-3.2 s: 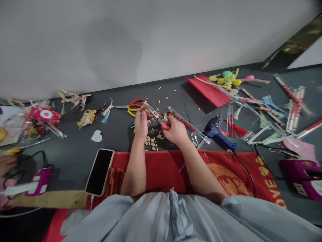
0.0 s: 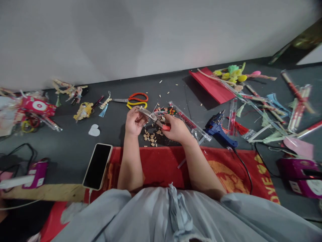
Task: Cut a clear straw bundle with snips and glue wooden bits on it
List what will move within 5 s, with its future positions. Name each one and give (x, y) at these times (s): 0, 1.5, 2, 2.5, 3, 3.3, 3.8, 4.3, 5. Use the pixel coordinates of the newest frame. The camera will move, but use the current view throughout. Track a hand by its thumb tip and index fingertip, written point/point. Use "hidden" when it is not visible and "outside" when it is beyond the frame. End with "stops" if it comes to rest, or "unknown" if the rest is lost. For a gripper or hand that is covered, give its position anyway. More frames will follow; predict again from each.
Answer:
small thin wooden stick: (138, 110) (138, 110) (138, 110) (138, 109) (138, 106) (141, 104) (138, 107) stops
left hand: (140, 109)/(137, 118) (141, 111)/(137, 118) (141, 110)/(138, 117) (142, 109)/(139, 117) (141, 105)/(141, 114) (141, 106)/(143, 108) (140, 106)/(144, 112) (141, 107)/(143, 115) (142, 107)/(145, 111)

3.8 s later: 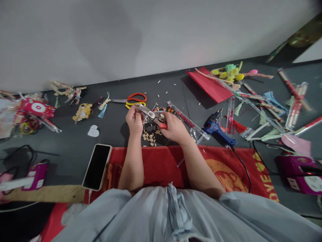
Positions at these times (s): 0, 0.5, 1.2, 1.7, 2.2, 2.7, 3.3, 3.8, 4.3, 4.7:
left hand: (139, 107)/(142, 112) (139, 107)/(141, 115) (140, 107)/(143, 111) (140, 108)/(138, 116) (136, 110)/(134, 118) (139, 107)/(136, 117) (141, 105)/(142, 113) (141, 105)/(143, 113) (141, 107)/(138, 116) (137, 106)/(135, 119)

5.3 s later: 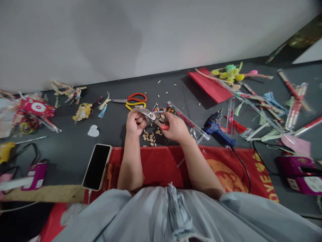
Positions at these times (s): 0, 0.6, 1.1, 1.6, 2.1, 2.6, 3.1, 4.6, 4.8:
small thin wooden stick: (137, 111) (139, 105) (137, 110) (139, 108) (140, 105) (139, 106) (137, 110) (140, 105) (139, 105)
left hand: (138, 106)/(136, 119) (141, 105)/(143, 112) (140, 109)/(137, 118) (144, 107)/(140, 116) (141, 105)/(143, 113) (141, 105)/(143, 113) (142, 109)/(137, 118) (142, 105)/(145, 109) (142, 105)/(143, 111)

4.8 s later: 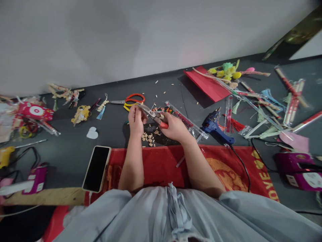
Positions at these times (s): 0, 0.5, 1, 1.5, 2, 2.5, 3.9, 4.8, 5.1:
red-handled metal snips: (153, 116) (153, 116) (154, 116) (153, 115) (156, 115) (162, 105) (161, 107) (152, 113) (151, 114)
small thin wooden stick: (136, 106) (136, 107) (136, 107) (138, 104) (140, 101) (158, 88) (156, 89) (139, 101) (135, 105)
left hand: (139, 106)/(140, 112) (139, 106)/(138, 112) (140, 107)/(139, 112) (140, 105)/(142, 110) (138, 106)/(144, 106) (171, 117)/(167, 109) (172, 122)/(166, 119) (140, 106)/(141, 104) (135, 107)/(137, 105)
right hand: (163, 127)/(160, 117) (162, 128)/(160, 117) (162, 127)/(161, 118) (162, 127)/(161, 119) (157, 126)/(158, 125) (159, 120)/(158, 117) (160, 121)/(156, 113) (159, 126)/(157, 117) (159, 126)/(158, 116)

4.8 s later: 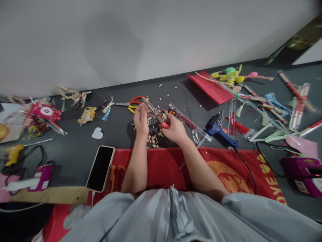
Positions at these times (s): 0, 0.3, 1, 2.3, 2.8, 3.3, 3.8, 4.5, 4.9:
small thin wooden stick: (144, 103) (141, 106) (139, 108) (141, 107) (141, 107) (138, 113) (138, 113) (144, 105) (145, 105)
left hand: (145, 108)/(145, 106) (141, 108)/(142, 107) (141, 108)/(144, 113) (142, 107)/(144, 114) (142, 108)/(145, 115) (141, 109)/(138, 120) (142, 108)/(139, 119) (145, 107)/(148, 110) (144, 107)/(148, 111)
right hand: (162, 128)/(161, 119) (163, 128)/(162, 118) (164, 130)/(161, 118) (164, 129)/(162, 122) (164, 130)/(162, 122) (164, 130)/(161, 118) (165, 129)/(163, 119) (163, 128)/(163, 125) (166, 124)/(166, 123)

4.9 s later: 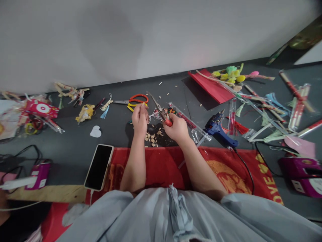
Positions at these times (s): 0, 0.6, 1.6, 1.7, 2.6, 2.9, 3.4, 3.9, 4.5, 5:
red-handled metal snips: (160, 111) (160, 111) (166, 109) (165, 110) (163, 110) (162, 112) (157, 116) (155, 118) (157, 118) (158, 111)
small thin wooden stick: (144, 104) (142, 105) (146, 107) (147, 106) (145, 105) (143, 104) (137, 103) (137, 105) (128, 107) (127, 106)
left hand: (143, 105)/(147, 110) (143, 105)/(146, 111) (147, 106)/(150, 113) (147, 106)/(150, 112) (146, 106)/(150, 111) (144, 105)/(147, 107) (138, 104)/(143, 106) (138, 106)/(142, 110) (127, 108)/(135, 112) (127, 107)/(134, 110)
right hand: (165, 123)/(165, 122) (165, 122)/(166, 121) (162, 121)/(165, 120) (161, 122)/(164, 119) (159, 123)/(161, 119) (159, 124)/(161, 121) (157, 129)/(159, 123) (156, 130)/(157, 123) (156, 129)/(159, 124) (155, 126)/(155, 119)

